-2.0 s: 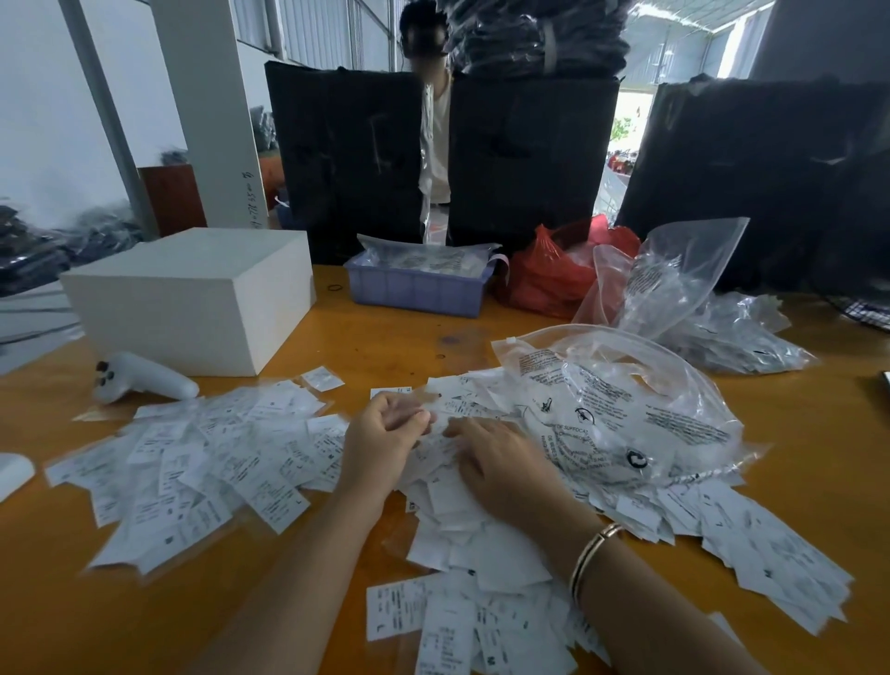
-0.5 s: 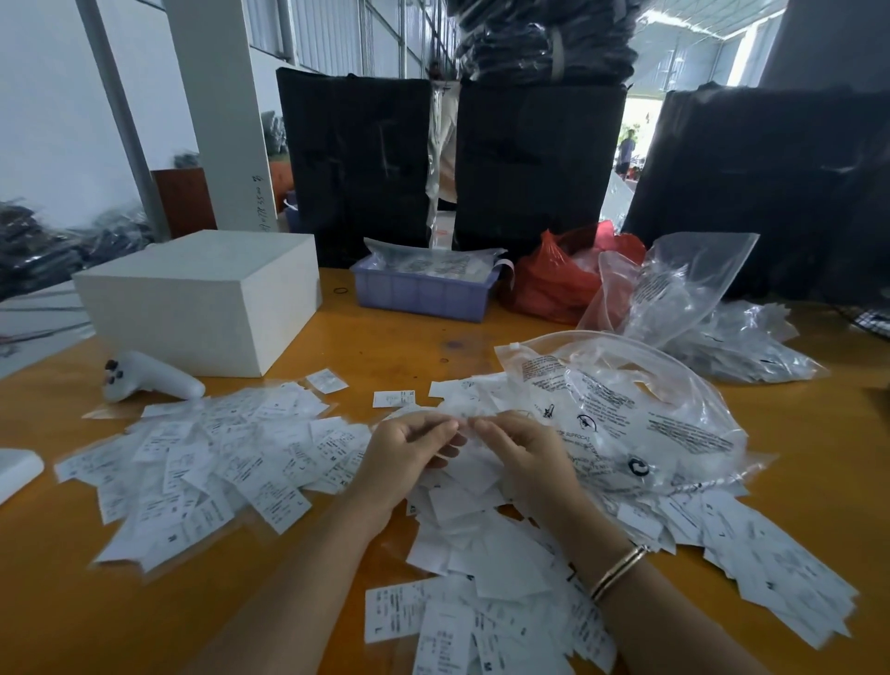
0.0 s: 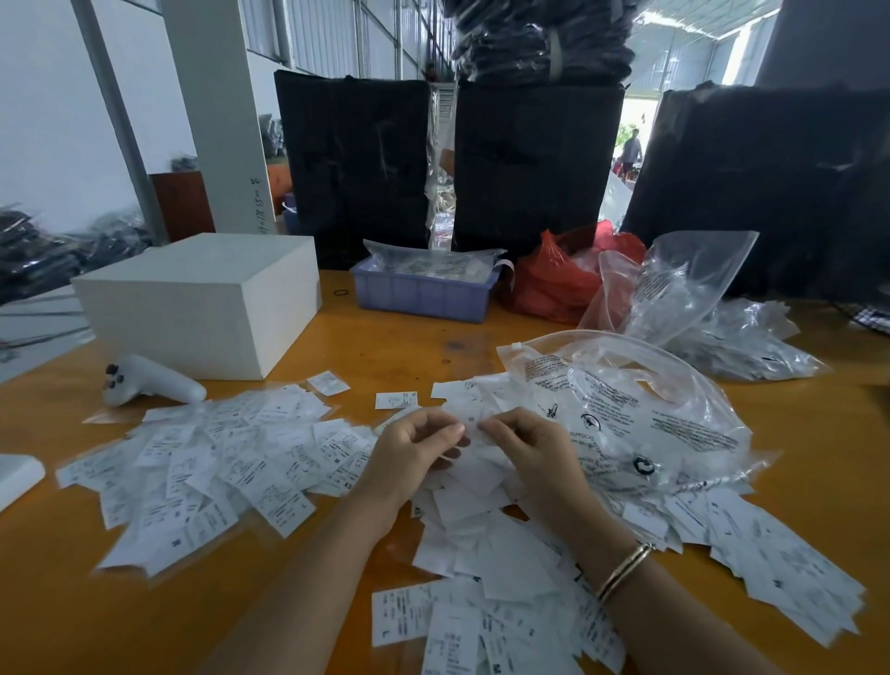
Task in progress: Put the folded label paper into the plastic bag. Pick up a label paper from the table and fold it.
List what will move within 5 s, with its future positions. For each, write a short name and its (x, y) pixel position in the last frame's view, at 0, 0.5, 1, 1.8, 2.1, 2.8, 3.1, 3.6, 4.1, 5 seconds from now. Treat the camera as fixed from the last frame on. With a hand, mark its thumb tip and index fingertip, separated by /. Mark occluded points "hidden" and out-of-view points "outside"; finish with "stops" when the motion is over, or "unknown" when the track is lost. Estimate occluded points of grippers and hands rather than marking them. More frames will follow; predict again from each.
small clear plastic bag: (469, 429) (453, 417) (449, 416) (457, 432) (459, 434) (463, 436) (459, 440) (449, 440) (360, 451) (346, 450)
white printed label paper: hidden (477, 425) (504, 402) (499, 397) (495, 406) (492, 425) (481, 425) (454, 437) (367, 452) (346, 450)
left hand: (459, 424)/(465, 427) (446, 411)/(442, 408) (457, 415)/(464, 411) (482, 432)/(468, 424) (482, 433)/(471, 422) (480, 438)/(478, 422) (484, 439)/(483, 431) (455, 412)/(453, 409) (339, 413)/(325, 385) (458, 426)/(460, 429)
right hand: (479, 424)/(474, 429) (481, 431)/(476, 425) (505, 408)/(502, 405) (495, 410)/(492, 403) (489, 411)/(489, 402) (504, 421)/(509, 445) (494, 428)/(506, 450) (473, 435)/(462, 430) (607, 404)/(610, 408) (476, 424)/(469, 414)

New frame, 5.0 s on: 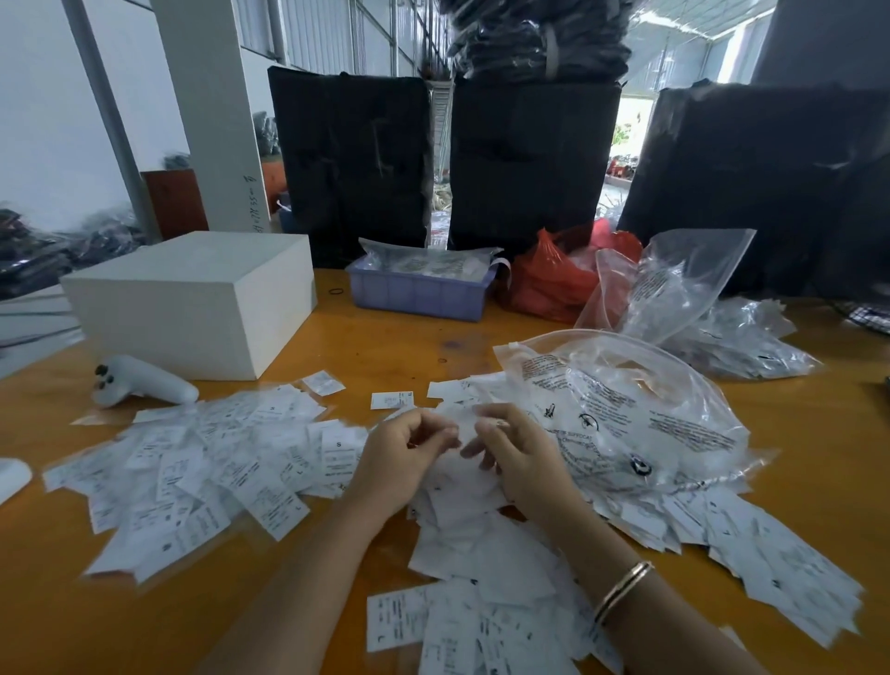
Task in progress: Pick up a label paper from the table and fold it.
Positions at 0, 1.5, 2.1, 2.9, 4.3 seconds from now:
small clear plastic bag: (459, 425) (468, 431) (438, 432) (442, 436) (444, 442)
white printed label paper: hidden hidden (501, 401) (487, 416) (472, 429)
left hand: (454, 426)/(457, 429) (456, 415)/(466, 420) (435, 398)/(453, 416) (443, 403)/(450, 415) (457, 418)/(459, 417)
right hand: (473, 424)/(465, 414) (482, 430)/(473, 423) (515, 411)/(522, 380) (501, 421)/(502, 393) (489, 426)/(499, 402)

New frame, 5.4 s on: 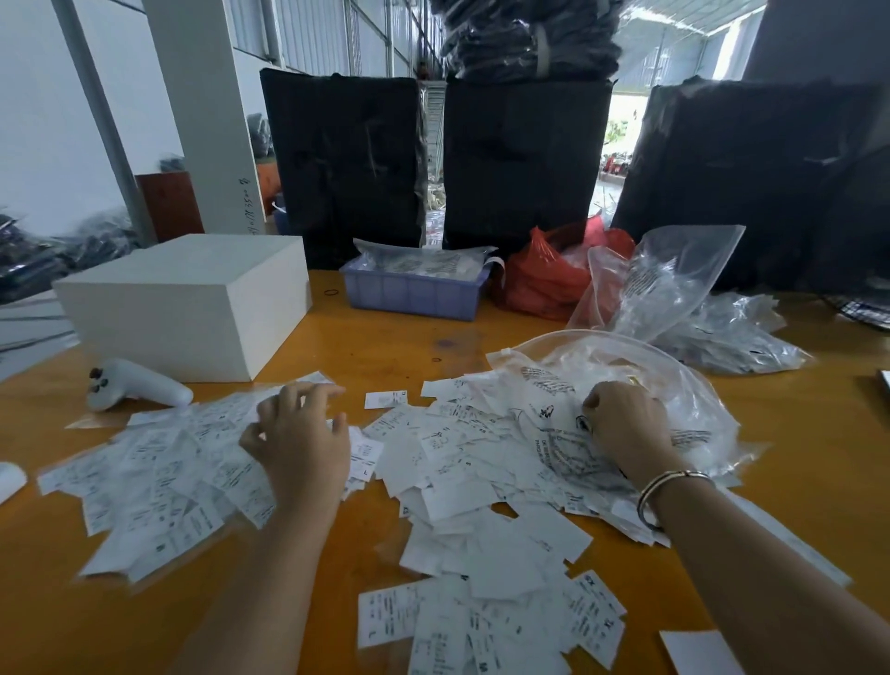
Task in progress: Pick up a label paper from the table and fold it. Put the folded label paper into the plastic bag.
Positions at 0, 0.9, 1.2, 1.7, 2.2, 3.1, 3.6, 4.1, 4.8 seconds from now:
small clear plastic bag: hidden (420, 417) (388, 408) (398, 410) (400, 411) (412, 404) (420, 420) (420, 422) (434, 427)
white printed label paper: hidden hidden hidden hidden hidden (461, 448) (484, 383) (483, 413) (498, 392)
left hand: (337, 416)/(334, 394) (433, 412)/(427, 424) (396, 400)/(405, 398) (403, 402)/(416, 408) (419, 408)/(414, 401) (407, 395)/(423, 401) (437, 408)/(425, 416) (429, 410)/(427, 409) (442, 412)/(450, 409)
right hand: (600, 405)/(591, 411) (455, 421)/(444, 411) (441, 443)/(426, 429) (439, 455)/(423, 430) (429, 450)/(427, 449) (449, 449)/(444, 451) (492, 423)/(470, 399) (473, 432)/(474, 398) (503, 402)/(495, 433)

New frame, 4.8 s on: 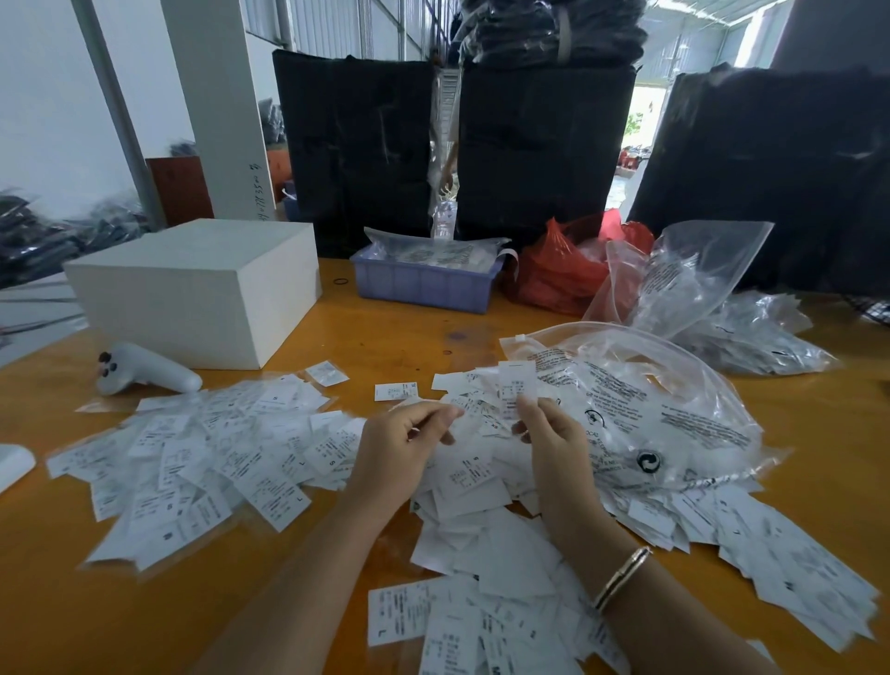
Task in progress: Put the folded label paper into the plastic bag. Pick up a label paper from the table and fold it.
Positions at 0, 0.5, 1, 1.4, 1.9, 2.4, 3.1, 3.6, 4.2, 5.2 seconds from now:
small clear plastic bag: (448, 422) (455, 426) (453, 425) (455, 425) (452, 421) (380, 396) hidden hidden hidden hidden
white printed label paper: (513, 387) (486, 399) (478, 411) (476, 411) (455, 417) (381, 399) hidden hidden hidden hidden
small clear plastic bag: hidden hidden hidden hidden hidden hidden (600, 355) (460, 417) (432, 411) (426, 411)
left hand: (456, 406)/(464, 403) (463, 412)/(472, 414) (456, 404)/(468, 410) (460, 417)/(466, 401) (462, 408)/(464, 389) (369, 388)/(364, 363) (446, 410)/(456, 396) (464, 417)/(464, 420) (432, 399)/(447, 394) (434, 394)/(440, 398)
right hand: (519, 398)/(509, 429) (498, 395)/(494, 413) (478, 415)/(477, 439) (486, 412)/(494, 377) (474, 421)/(464, 407) (631, 360)/(621, 349) (601, 337)/(595, 337) (494, 407)/(484, 378) (486, 443)/(471, 446) (455, 444)/(446, 446)

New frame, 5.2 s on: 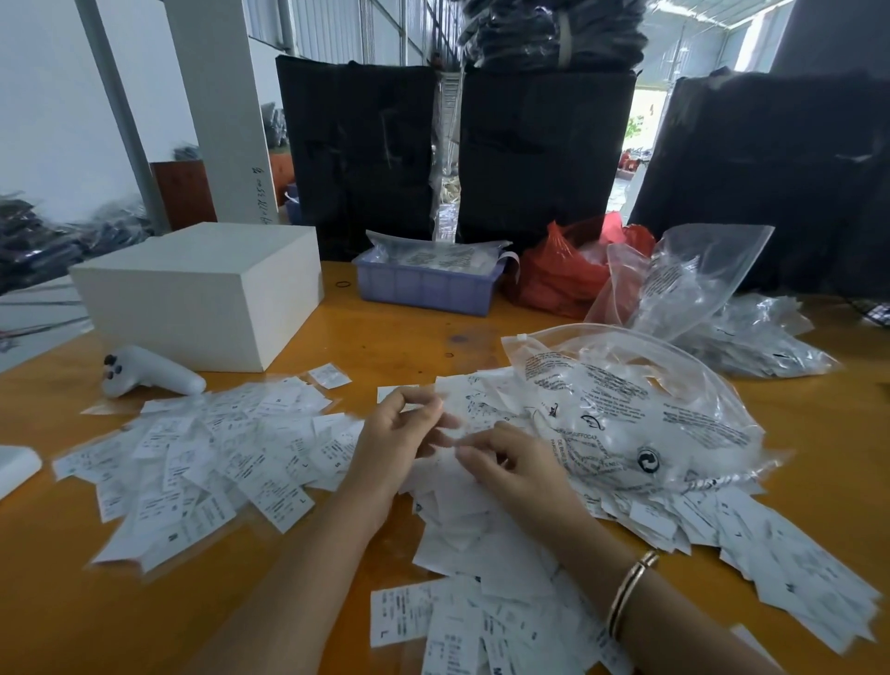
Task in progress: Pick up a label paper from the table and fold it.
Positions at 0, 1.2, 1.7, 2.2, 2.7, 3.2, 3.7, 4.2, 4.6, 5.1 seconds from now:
small clear plastic bag: (428, 413) (414, 402) (413, 402) (415, 404) (435, 417) (422, 407) (422, 408) (449, 426) (446, 424) (387, 397)
white printed label paper: (452, 457) (484, 405) (481, 415) (476, 422) (476, 436) (487, 409) (484, 407) (474, 421) (446, 424) (390, 400)
left hand: (436, 397)/(442, 400) (431, 385)/(444, 395) (434, 386)/(444, 394) (437, 391)/(439, 403) (456, 411)/(456, 409) (429, 386)/(443, 405) (431, 390)/(443, 402) (468, 422)/(470, 413) (477, 425)/(476, 418) (390, 400)/(364, 370)
right hand: (457, 446)/(448, 448) (500, 418)/(496, 408) (490, 426)/(480, 415) (483, 435)/(475, 424) (482, 441)/(466, 426) (506, 418)/(495, 401) (506, 416)/(495, 409) (485, 430)/(481, 391) (473, 440)/(478, 446) (615, 346)/(599, 333)

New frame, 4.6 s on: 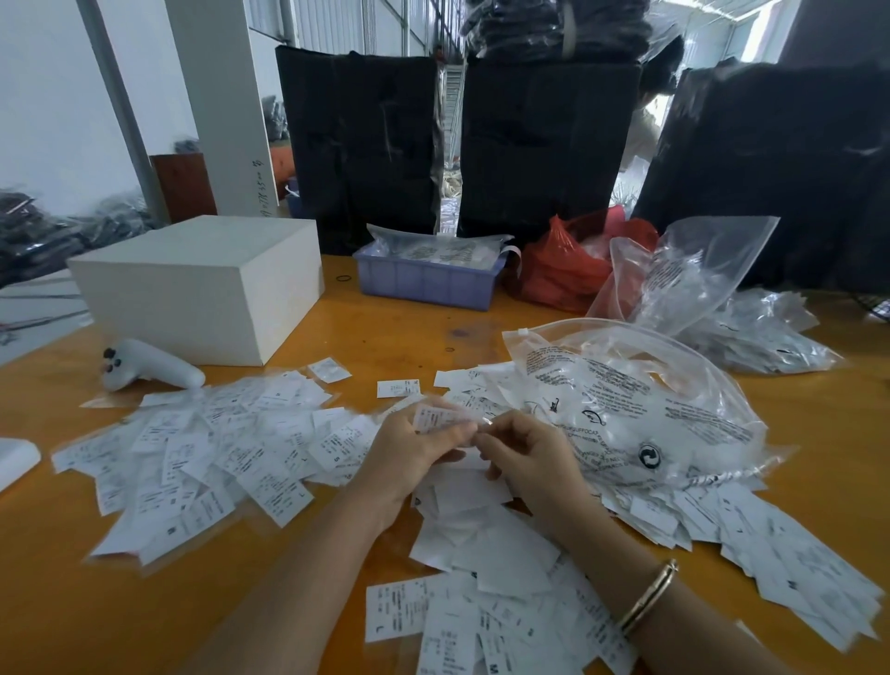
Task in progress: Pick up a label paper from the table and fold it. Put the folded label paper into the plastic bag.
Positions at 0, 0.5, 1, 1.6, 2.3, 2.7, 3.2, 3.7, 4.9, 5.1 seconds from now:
small clear plastic bag: (445, 419) (387, 391) hidden hidden hidden (336, 421) stops
white printed label paper: (445, 419) (389, 394) hidden hidden hidden (336, 421) stops
small clear plastic bag: hidden hidden hidden hidden (461, 428) (420, 417) (442, 405) (453, 413) stops
white printed label paper: hidden hidden hidden hidden hidden (472, 441) (524, 390) (506, 390) (496, 398) (496, 410)
left hand: (477, 420)/(476, 413) (390, 394)/(364, 364) (388, 406)/(367, 365) (430, 413)/(423, 378) (483, 428)/(482, 427) (428, 411)/(433, 414) (443, 398)/(453, 394) (466, 408)/(464, 394) (460, 397)/(462, 389) (462, 404)/(468, 402)
right hand: (473, 434)/(477, 441) (617, 341)/(600, 328) (609, 393)/(611, 410) (640, 378)/(635, 404) (469, 415)/(467, 426) (478, 449)/(468, 416) (529, 401)/(527, 400) (510, 397)/(511, 393) (499, 406)/(492, 409) (500, 414)/(498, 424)

